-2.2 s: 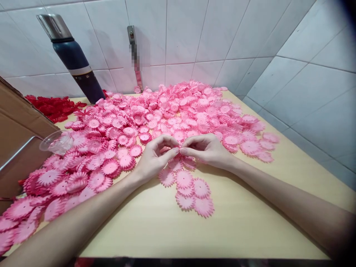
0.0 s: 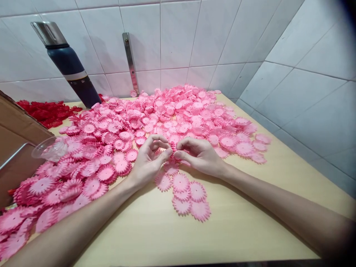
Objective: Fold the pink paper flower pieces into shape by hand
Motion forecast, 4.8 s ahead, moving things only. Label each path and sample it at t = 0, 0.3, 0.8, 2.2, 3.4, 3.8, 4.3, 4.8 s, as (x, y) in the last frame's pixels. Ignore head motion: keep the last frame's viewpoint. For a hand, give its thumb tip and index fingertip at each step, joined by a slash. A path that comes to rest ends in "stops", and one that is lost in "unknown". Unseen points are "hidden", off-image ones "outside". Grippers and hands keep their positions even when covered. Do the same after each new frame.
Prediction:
left hand: (175, 150)/(167, 144) (174, 150)/(167, 144) (169, 148)/(160, 145) (171, 147)/(168, 144) (175, 150)/(172, 152) stops
right hand: (175, 155)/(177, 154) (177, 152)/(177, 153) (180, 147)/(181, 149) (176, 151)/(174, 156) (177, 149)/(175, 155) (177, 148)/(178, 154) (175, 153)/(174, 156) (177, 153)/(171, 155)

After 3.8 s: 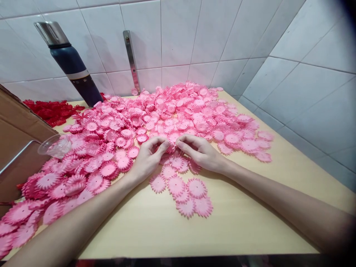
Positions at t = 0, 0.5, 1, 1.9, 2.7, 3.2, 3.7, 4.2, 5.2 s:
pink paper flower stack: (172, 146) (173, 150) (174, 150) (174, 151) (172, 151) (164, 141) (162, 142) (173, 147) (172, 147)
left hand: (172, 144)/(171, 150) (174, 148)/(173, 151) (176, 148)/(173, 150) (176, 149)/(173, 150) (171, 146)/(172, 151) (160, 137)/(161, 144) (156, 143)/(157, 146) (170, 146)/(174, 145) (170, 146)/(174, 142)
right hand: (177, 145)/(178, 151) (175, 150)/(174, 153) (177, 151)/(171, 152) (176, 153)/(175, 153) (176, 155)/(176, 154) (187, 137)/(188, 141) (191, 130)/(194, 135) (176, 147)/(176, 145) (173, 153)/(175, 150)

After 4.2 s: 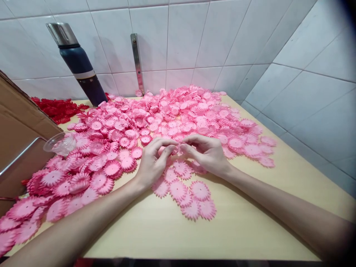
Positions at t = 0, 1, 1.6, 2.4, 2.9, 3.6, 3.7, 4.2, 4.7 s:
pink paper flower stack: (178, 148) (177, 148) (177, 144) (177, 148) (177, 143) (179, 148) (179, 148) (178, 142) (172, 138)
left hand: (176, 147)/(179, 146) (176, 147)/(179, 143) (174, 145)/(172, 143) (177, 147)/(175, 144) (174, 147)/(171, 142) (181, 149)/(178, 149) (180, 148)/(177, 150) (175, 144)/(173, 148) (162, 137)/(161, 140)
right hand: (181, 148)/(181, 146) (177, 154)/(180, 151) (188, 139)/(191, 136) (180, 150)/(179, 151) (191, 132)/(191, 138) (181, 147)/(179, 149) (182, 146)/(180, 149) (194, 130)/(193, 136) (202, 126)/(200, 131)

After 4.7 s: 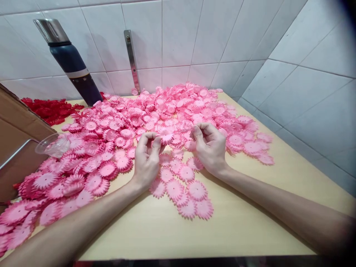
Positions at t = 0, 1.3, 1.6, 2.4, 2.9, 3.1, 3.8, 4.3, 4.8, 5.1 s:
pink paper flower stack: (166, 137) (175, 146) (173, 144) (174, 144) (176, 149) (175, 149) (166, 142) (175, 141) stops
left hand: (156, 137)/(155, 139) (171, 147)/(171, 143) (172, 147)/(167, 141) (172, 148)/(175, 145) (176, 150)/(175, 149) (177, 151)/(175, 149) (165, 144)/(166, 143) (171, 147)/(177, 142) (169, 145)/(174, 141) (168, 140)/(174, 138)
right hand: (196, 125)/(196, 130) (177, 146)/(179, 146) (176, 148)/(180, 141) (176, 146)/(180, 140) (177, 153)/(187, 144) (176, 152)/(181, 143) (192, 128)/(198, 128) (183, 137)/(186, 141) (203, 120)/(207, 130) (182, 136)/(190, 126)

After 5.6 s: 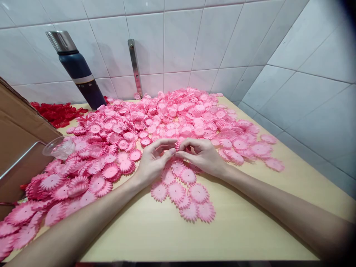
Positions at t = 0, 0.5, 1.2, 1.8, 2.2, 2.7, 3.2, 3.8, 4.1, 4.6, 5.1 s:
pink paper flower stack: (178, 148) (176, 149) (172, 142) (171, 142) (174, 144) (174, 144) (179, 146) (173, 146) (177, 147) stops
left hand: (177, 151)/(178, 143) (177, 153)/(174, 143) (169, 144)/(165, 141) (168, 144)/(165, 144) (169, 145)/(167, 145) (166, 146)/(168, 149) (184, 151)/(179, 147) (172, 145)/(170, 146) (178, 152)/(177, 142) (178, 153)/(178, 141) (178, 152)/(176, 143)
right hand: (176, 154)/(178, 153) (179, 151)/(175, 152) (189, 131)/(189, 135) (191, 130)/(190, 133) (180, 143)/(180, 138) (189, 134)/(187, 136) (181, 145)/(182, 147) (180, 146)/(184, 130) (177, 154)/(178, 151) (177, 159)/(178, 158) (178, 151)/(178, 155)

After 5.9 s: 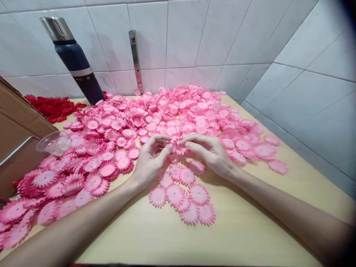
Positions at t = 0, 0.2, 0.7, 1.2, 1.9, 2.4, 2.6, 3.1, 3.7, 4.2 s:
left hand: (174, 146)/(171, 142) (173, 145)/(172, 142) (179, 151)/(177, 150) (172, 144)/(171, 144) (171, 145)/(176, 143) (172, 146)/(176, 141) (172, 145)/(174, 140) (176, 147)/(168, 140) (172, 143)/(172, 138) (179, 153)/(177, 140)
right hand: (185, 146)/(181, 148) (180, 150)/(185, 141) (179, 157)/(179, 150) (184, 139)/(189, 138) (174, 151)/(181, 144) (188, 137)/(188, 142) (188, 138)/(188, 143) (188, 138)/(188, 143) (179, 146)/(184, 142) (179, 152)/(178, 151)

